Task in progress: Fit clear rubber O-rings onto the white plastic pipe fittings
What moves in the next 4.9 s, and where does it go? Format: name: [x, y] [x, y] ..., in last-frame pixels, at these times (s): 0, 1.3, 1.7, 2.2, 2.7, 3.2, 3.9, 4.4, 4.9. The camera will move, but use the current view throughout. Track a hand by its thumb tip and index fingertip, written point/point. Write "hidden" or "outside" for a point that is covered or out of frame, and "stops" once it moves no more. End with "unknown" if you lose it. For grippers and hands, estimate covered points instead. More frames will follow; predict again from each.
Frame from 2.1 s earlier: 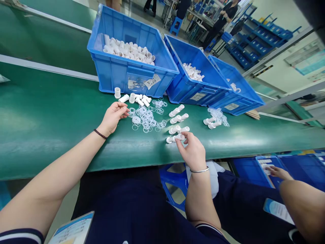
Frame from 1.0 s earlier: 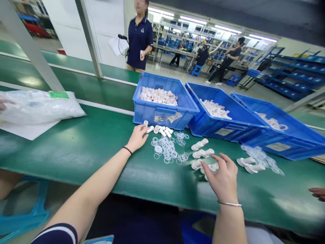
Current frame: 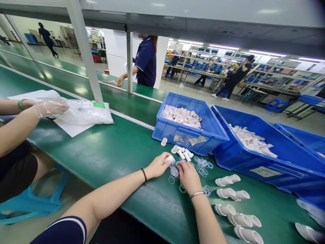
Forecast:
white plastic pipe fitting: [169, 159] [169, 162] [171, 165] [171, 167] [175, 171] [171, 164] [166, 162] [169, 164] [168, 161]
clear rubber O-ring: hidden hidden [185, 163] [175, 165] [179, 169] [173, 163] [168, 157] [172, 160] [171, 156]
left hand: [170, 162]/[172, 157] [173, 165]/[172, 162] [175, 169]/[173, 162] [175, 170]/[172, 167] [176, 175]/[177, 169] [174, 163]/[172, 162] [170, 154]/[168, 157] [171, 158]/[172, 161] [169, 155]/[173, 156]
right hand: [179, 165]/[177, 164] [183, 165]/[182, 165] [185, 163]/[184, 163] [176, 166]/[175, 165] [179, 163]/[177, 164] [174, 167]/[175, 167] [171, 168]/[168, 158] [171, 169]/[174, 159] [181, 155]/[182, 155]

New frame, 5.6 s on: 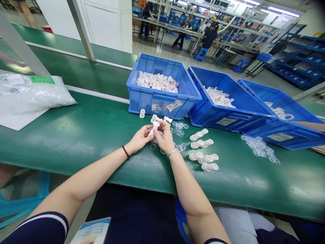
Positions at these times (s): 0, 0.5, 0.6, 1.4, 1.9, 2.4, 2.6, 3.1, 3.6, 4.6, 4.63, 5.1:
white plastic pipe fitting: [152, 132] [146, 129] [146, 129] [147, 134] [149, 135] [146, 136] [146, 136] [146, 136] [146, 135] [164, 125] [170, 124] [220, 143]
white plastic pipe fitting: [156, 125] [148, 125] [148, 125] [151, 133] [154, 135] [151, 130] [150, 129] [149, 129] [148, 129] [157, 124] [162, 122] [214, 144]
left hand: [156, 136]/[154, 127] [151, 129]/[149, 120] [151, 129]/[149, 120] [154, 136]/[152, 133] [152, 139]/[156, 134] [151, 130]/[151, 130] [150, 129]/[150, 128] [148, 126]/[151, 129] [147, 126]/[150, 125] [148, 125]/[150, 125] [148, 125]/[149, 124] [141, 118]/[144, 112]
right hand: [153, 131]/[155, 124] [162, 130]/[161, 129] [159, 132]/[159, 129] [155, 131]/[154, 131] [155, 131]/[154, 131] [153, 132]/[153, 132] [153, 132]/[152, 132] [153, 132]/[154, 130] [151, 134]/[151, 128] [166, 130]/[165, 127] [171, 129]/[171, 126] [192, 127]/[195, 132]

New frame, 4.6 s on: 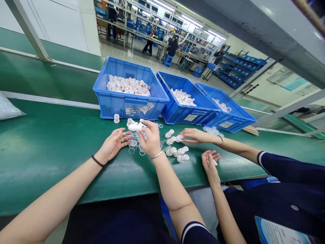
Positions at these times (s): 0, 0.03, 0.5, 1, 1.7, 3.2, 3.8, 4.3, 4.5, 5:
white plastic pipe fitting: [137, 127] [143, 126] [187, 135] [209, 145] stops
white plastic pipe fitting: [131, 127] [136, 125] [183, 137] [204, 147] stops
white plastic pipe fitting: [117, 119] [117, 119] [116, 118] [114, 120] [131, 140] [130, 141] [127, 138] [128, 138] [125, 138] [123, 137]
clear rubber O-ring: hidden hidden hidden hidden [135, 136] [133, 137] [129, 135] [129, 134] [126, 133] [125, 132]
left hand: [124, 130]/[126, 129] [123, 129]/[125, 128] [117, 123]/[118, 116] [119, 123]/[113, 114] [138, 144]/[133, 135] [132, 137]/[132, 137] [128, 134]/[129, 134] [129, 134]/[129, 134] [126, 132]/[127, 135] [123, 131]/[129, 133]
right hand: [142, 132]/[141, 130] [146, 130]/[146, 128] [165, 126]/[168, 130] [149, 140]/[152, 141] [136, 138]/[137, 135] [135, 136]/[135, 136] [133, 138]/[130, 136] [131, 140]/[132, 135] [133, 137]/[130, 132] [142, 126]/[141, 120]

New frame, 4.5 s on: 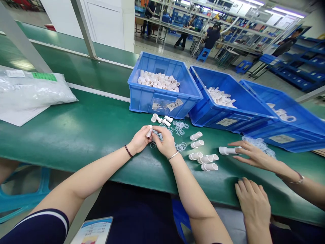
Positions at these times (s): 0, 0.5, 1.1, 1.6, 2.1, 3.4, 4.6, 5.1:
white plastic pipe fitting: [167, 123] [167, 120] [165, 125] [165, 126] [162, 128] [155, 128] stops
left hand: [150, 125]/[151, 129] [148, 124]/[153, 127] [154, 128]/[154, 128] [155, 129]/[155, 129] [155, 129]/[153, 128] [155, 131]/[155, 124] [156, 134]/[155, 131] [155, 131]/[154, 131]
right hand: [157, 132]/[155, 127] [167, 122]/[166, 116] [162, 130]/[161, 126] [162, 130]/[162, 126] [160, 132]/[160, 128] [163, 132]/[160, 133] [160, 133]/[158, 132] [157, 133]/[155, 134]

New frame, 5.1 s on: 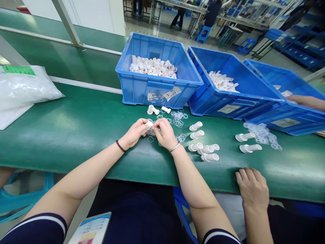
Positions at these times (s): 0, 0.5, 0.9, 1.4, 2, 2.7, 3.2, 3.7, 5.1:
white plastic pipe fitting: [147, 127] [146, 131] [145, 130] [145, 131] [154, 124] [213, 136] [210, 135] hidden hidden
white plastic pipe fitting: [150, 124] [150, 127] [149, 124] [148, 123] [149, 122] [208, 137] [203, 138] hidden hidden
white plastic pipe fitting: [150, 110] [150, 110] [150, 110] [150, 110] [150, 110] [150, 110] [144, 111] [142, 124] [133, 114]
left hand: [150, 125]/[150, 124] [150, 127]/[150, 126] [148, 124]/[148, 124] [145, 119]/[150, 123] [145, 118]/[148, 120] [146, 121]/[145, 118] [136, 113]/[141, 116] [143, 118]/[142, 118] [137, 122]/[132, 109]
right hand: [153, 127]/[151, 128] [153, 128]/[154, 130] [153, 128]/[152, 128] [153, 127]/[152, 124] [151, 127]/[150, 125] [176, 120]/[178, 118] [142, 115]/[141, 110] [154, 124]/[154, 122] [155, 125]/[156, 124]

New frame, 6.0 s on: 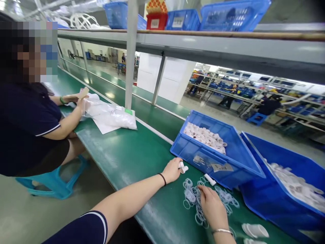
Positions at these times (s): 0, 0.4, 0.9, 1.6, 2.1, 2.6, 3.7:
white plastic pipe fitting: [181, 166] [181, 165] [190, 185] [189, 185] [189, 184] [192, 194] [189, 184]
clear rubber O-ring: hidden hidden [196, 184] [194, 183] [195, 184] [198, 192] [194, 182]
left hand: [181, 171]/[183, 163] [185, 174]/[182, 162] [197, 192]/[194, 184] [194, 189]/[191, 184] [195, 189]/[192, 185] [195, 200]/[196, 195] [193, 178]/[192, 181]
right hand: [202, 190]/[198, 187] [201, 188]/[199, 187] [196, 188]/[194, 184] [197, 186]/[192, 182] [197, 185]/[194, 185] [199, 185]/[197, 188] [194, 187]/[195, 186]

